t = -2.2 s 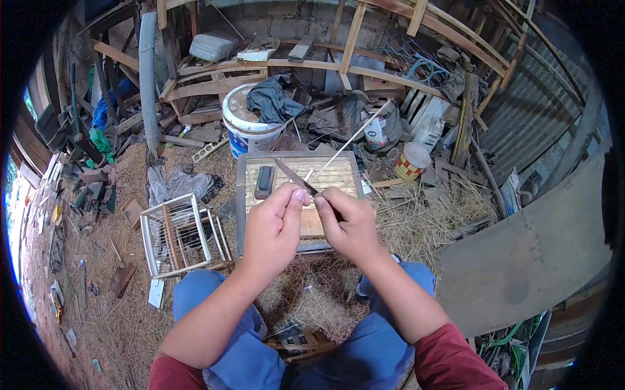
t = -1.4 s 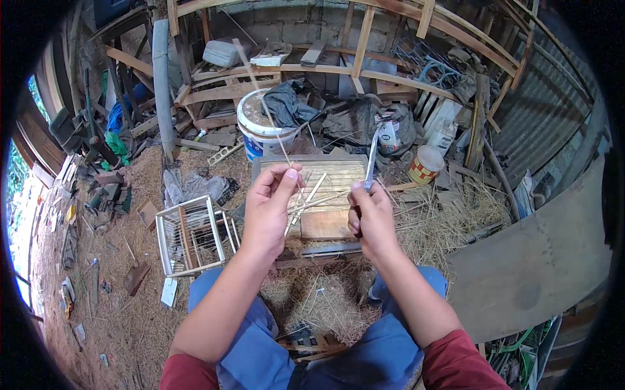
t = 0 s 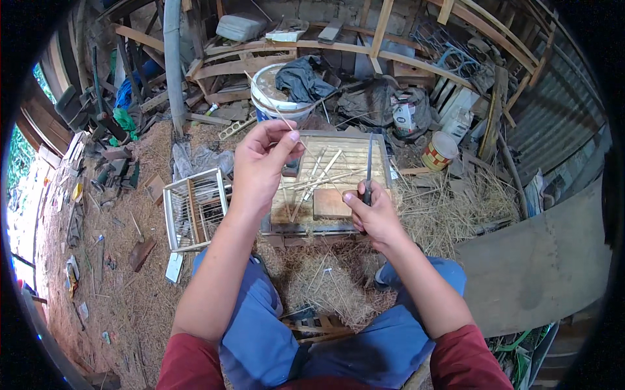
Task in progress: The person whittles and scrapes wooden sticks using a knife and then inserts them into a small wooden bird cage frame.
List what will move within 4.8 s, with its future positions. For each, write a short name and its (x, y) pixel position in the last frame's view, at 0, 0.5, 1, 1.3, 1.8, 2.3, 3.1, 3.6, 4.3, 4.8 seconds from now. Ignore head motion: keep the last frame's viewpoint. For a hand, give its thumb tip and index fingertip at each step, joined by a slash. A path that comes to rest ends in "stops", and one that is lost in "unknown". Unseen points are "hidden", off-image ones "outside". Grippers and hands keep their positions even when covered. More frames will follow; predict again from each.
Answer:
black-handled knife: (368, 181) (358, 188) (342, 202) (339, 207) (334, 206) (336, 209) (357, 192) (368, 175) (377, 183) (346, 219)
thin wooden stick: (280, 115) (331, 148) (336, 154) (335, 156) (322, 156) (328, 155) (306, 169) (277, 159) (318, 198) (307, 185)
left hand: (292, 134)/(293, 125) (331, 166)/(330, 164) (334, 174)/(332, 170) (332, 174)/(329, 173) (325, 175)/(322, 173) (329, 175)/(325, 173) (312, 166)/(311, 166) (278, 156)/(271, 153) (290, 206)/(285, 205) (272, 202)/(266, 202)
right hand: (344, 196)/(359, 192) (352, 203)/(354, 197) (339, 211)/(343, 206) (335, 214)/(340, 210) (331, 214)/(337, 211) (335, 219)/(341, 216) (348, 197)/(350, 200) (357, 175)/(355, 184) (369, 185)/(366, 194) (350, 224)/(356, 222)

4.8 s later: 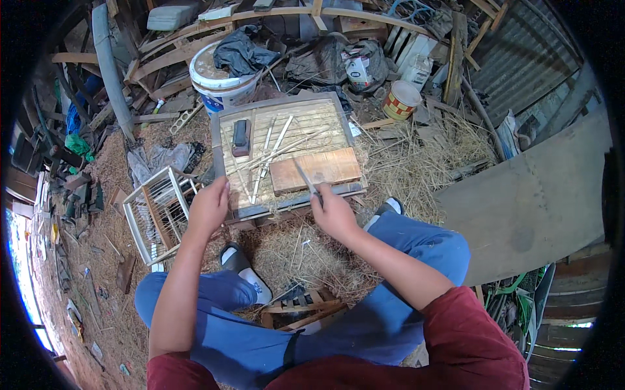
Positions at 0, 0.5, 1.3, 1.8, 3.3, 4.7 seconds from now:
black-handled knife: (311, 188) (374, 174) (329, 180) (330, 179) (324, 188) (300, 202)
thin wooden stick: (262, 161) (279, 186) (287, 189) stops
left hand: (229, 187)/(223, 189) (245, 205)/(239, 208) (259, 206)/(258, 205) (265, 205)/(263, 204) (266, 202)/(267, 203) (270, 201)/(271, 203)
right hand: (316, 192)/(322, 189) (368, 179)/(370, 180) (330, 186)/(332, 187) (331, 184)/(334, 186) (326, 195)/(329, 195) (309, 208)/(312, 216)

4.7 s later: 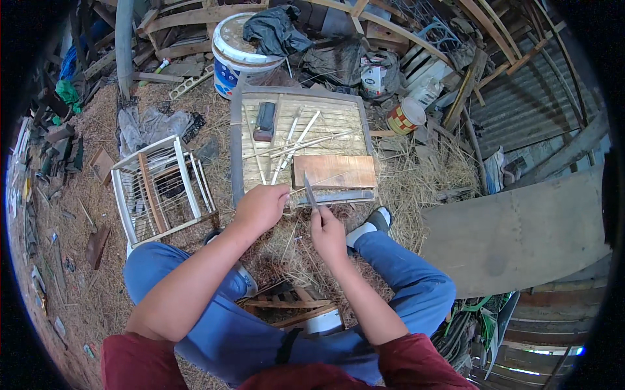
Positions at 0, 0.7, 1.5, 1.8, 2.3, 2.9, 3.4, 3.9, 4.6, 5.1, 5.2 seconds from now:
black-handled knife: (312, 200) (320, 193) (319, 195) (301, 202) (300, 203) (364, 177) (338, 160) (345, 166) stops
thin wooden stick: (308, 188) (312, 187) (310, 182) (307, 183) (309, 182) (313, 150) (332, 126) (372, 142) (403, 141) (370, 147) (364, 153)
left hand: (287, 195)/(285, 195) (290, 194)/(288, 196) (290, 190)/(286, 191) (287, 189)/(284, 190) (287, 190)/(286, 191) (289, 172)/(284, 172) (293, 161)/(289, 160) (310, 172)/(306, 170) (334, 157)/(336, 154) (359, 159)/(361, 155) (357, 162)/(360, 159)
right hand: (322, 207)/(322, 215) (314, 205)/(314, 210) (320, 204)/(319, 209) (312, 209)/(311, 212) (308, 211)/(308, 215) (361, 182)/(359, 182) (351, 156)/(350, 151) (394, 135)/(385, 136) (418, 136)/(409, 136) (389, 121)/(380, 124) (382, 123)/(373, 124)

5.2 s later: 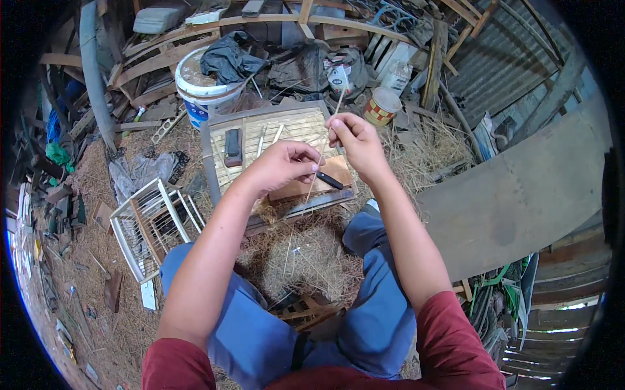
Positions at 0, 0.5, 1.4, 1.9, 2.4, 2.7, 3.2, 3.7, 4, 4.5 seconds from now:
black-handled knife: (317, 175) (312, 170) (297, 179) (296, 186) (300, 191) (299, 193) (301, 192) (298, 191) (294, 191) (301, 191)
thin wooden stick: (322, 156) (280, 128) (286, 147) (277, 154) (273, 152) (269, 157) (267, 159) (264, 159) (270, 161) (263, 161)
left hand: (317, 166)/(321, 162) (287, 146)/(288, 145) (287, 164)/(285, 160) (285, 169)/(284, 167) (285, 169)/(282, 168) (282, 170)/(280, 171) (279, 171)/(278, 171) (277, 170)/(275, 171) (279, 171)/(277, 173) (267, 165)/(268, 167)
right hand: (332, 122)/(325, 126) (312, 176)/(321, 169) (299, 190)/(303, 189) (300, 199)/(303, 197) (299, 207)/(303, 205) (296, 211)/(300, 207) (293, 211)/(295, 202) (293, 212)/(295, 202) (296, 215)/(296, 206) (304, 203)/(306, 199)

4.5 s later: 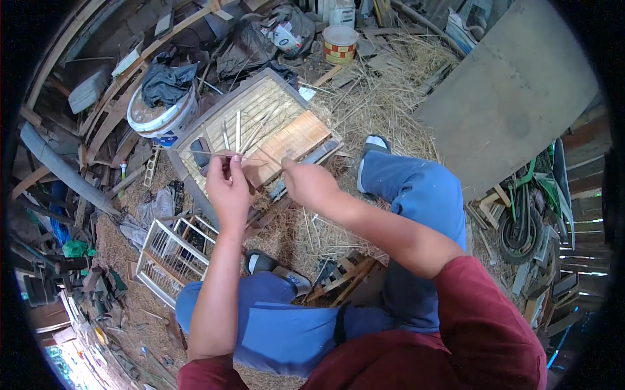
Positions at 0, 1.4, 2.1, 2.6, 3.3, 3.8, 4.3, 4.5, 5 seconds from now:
black-handled knife: (279, 165) (290, 125) (290, 125) (283, 128) (276, 131) (282, 127) (263, 137) (270, 156) (261, 126)
thin wooden stick: (228, 156) (169, 169) (164, 167) (172, 159) (193, 129) (208, 125) (214, 122) (217, 122) (209, 140)
left hand: (233, 158)/(235, 159) (138, 181)/(138, 173) (136, 172)/(134, 169) (149, 157)/(146, 156) (189, 128)/(186, 125) (204, 123)/(203, 121) (211, 122)/(210, 120) (213, 121)/(212, 117) (194, 134)/(192, 129)
right hand: (290, 175)/(291, 169) (241, 156)/(245, 153) (237, 165)/(241, 164) (247, 164)/(252, 162) (288, 123)/(291, 121) (295, 129)/(294, 122) (277, 145)/(279, 140) (284, 167)/(285, 159) (279, 129)/(275, 123)

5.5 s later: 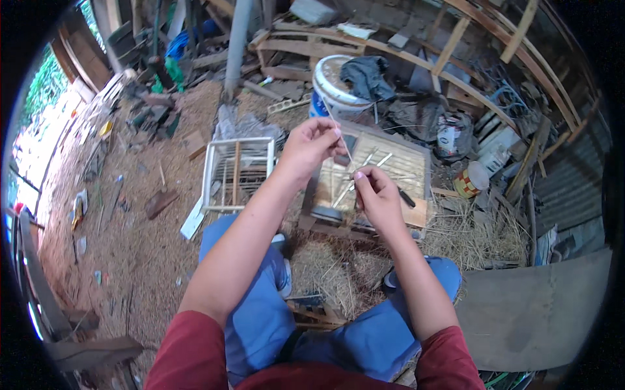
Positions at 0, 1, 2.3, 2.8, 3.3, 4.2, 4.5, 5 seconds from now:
thin wooden stick: (348, 153) (346, 183) (374, 143) (491, 186) (484, 290) (410, 313) (405, 314) (401, 311)
small wooden bird cage frame: (240, 175) (238, 175) (234, 92) (389, 60) (442, 153) (407, 178) stops
left hand: (336, 130)/(337, 129) (267, 212)/(256, 220) (218, 117)/(221, 118) (336, 82)/(336, 96) (408, 212)/(382, 209) (373, 252)/(357, 242) (372, 255)/(356, 244) (375, 257)/(356, 247)
right hand: (354, 175)/(352, 181) (321, 196)/(317, 194) (353, 156)/(347, 158) (481, 188)/(479, 180) (450, 269)/(464, 266) (393, 288)/(401, 288) (387, 286)/(395, 284) (385, 291)/(394, 283)

